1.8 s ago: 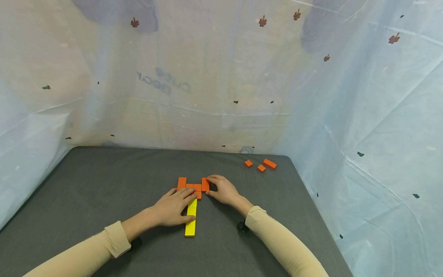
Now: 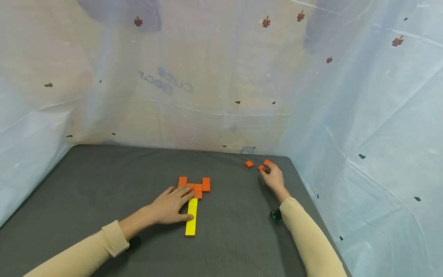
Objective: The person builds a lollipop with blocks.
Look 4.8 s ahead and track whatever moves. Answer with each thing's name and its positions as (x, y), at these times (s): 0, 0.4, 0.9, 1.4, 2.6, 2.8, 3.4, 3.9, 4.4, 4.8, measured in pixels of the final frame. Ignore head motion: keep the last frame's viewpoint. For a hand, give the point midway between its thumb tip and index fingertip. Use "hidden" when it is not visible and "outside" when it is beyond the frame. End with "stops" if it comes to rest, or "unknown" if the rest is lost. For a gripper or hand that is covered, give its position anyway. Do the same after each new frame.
small orange square block: (261, 168) (262, 168) (261, 169) (260, 169) (215, 171) (207, 173) (194, 177) (191, 179) stops
right hand: (260, 167) (261, 169) (261, 170) (259, 170) (214, 172) (206, 174) (192, 177) (189, 179) (190, 179) (192, 177)

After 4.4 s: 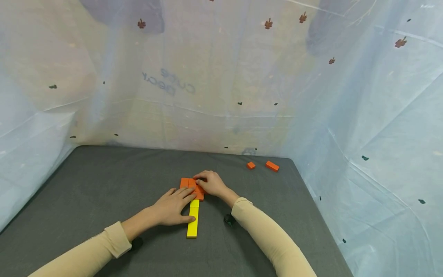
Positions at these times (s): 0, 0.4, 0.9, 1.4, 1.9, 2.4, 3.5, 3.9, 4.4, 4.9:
small orange square block: (251, 165) (251, 165) (251, 165) (251, 165) (251, 165) (250, 165) (245, 165) (234, 164) (216, 173) (206, 177)
right hand: (192, 180) (194, 177) (216, 166) (242, 163) (250, 164) (249, 166) (243, 166) (232, 166) (213, 174) (204, 178)

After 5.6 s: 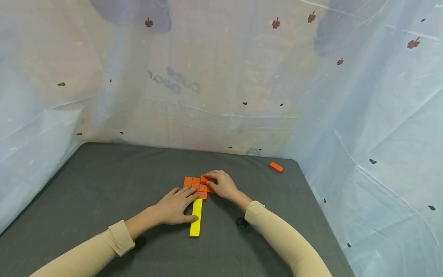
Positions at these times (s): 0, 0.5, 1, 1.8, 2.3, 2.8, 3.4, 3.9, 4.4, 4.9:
orange rectangular block: (277, 167) (277, 167) (277, 167) (277, 167) (277, 167) (277, 167) (277, 166) (277, 169) (274, 171) (264, 170)
right hand: (202, 179) (201, 182) (201, 181) (227, 167) (258, 163) (274, 164) (276, 168) (277, 172) (274, 173) (264, 172)

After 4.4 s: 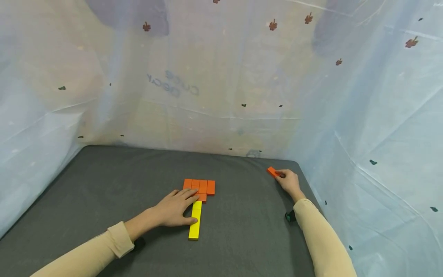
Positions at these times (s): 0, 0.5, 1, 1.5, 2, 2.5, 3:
orange rectangular block: (273, 172) (264, 171) (245, 168) (221, 170) (208, 173) (200, 175) (200, 177)
right hand: (274, 175) (264, 173) (245, 171) (221, 172) (207, 174) (201, 176) (201, 175)

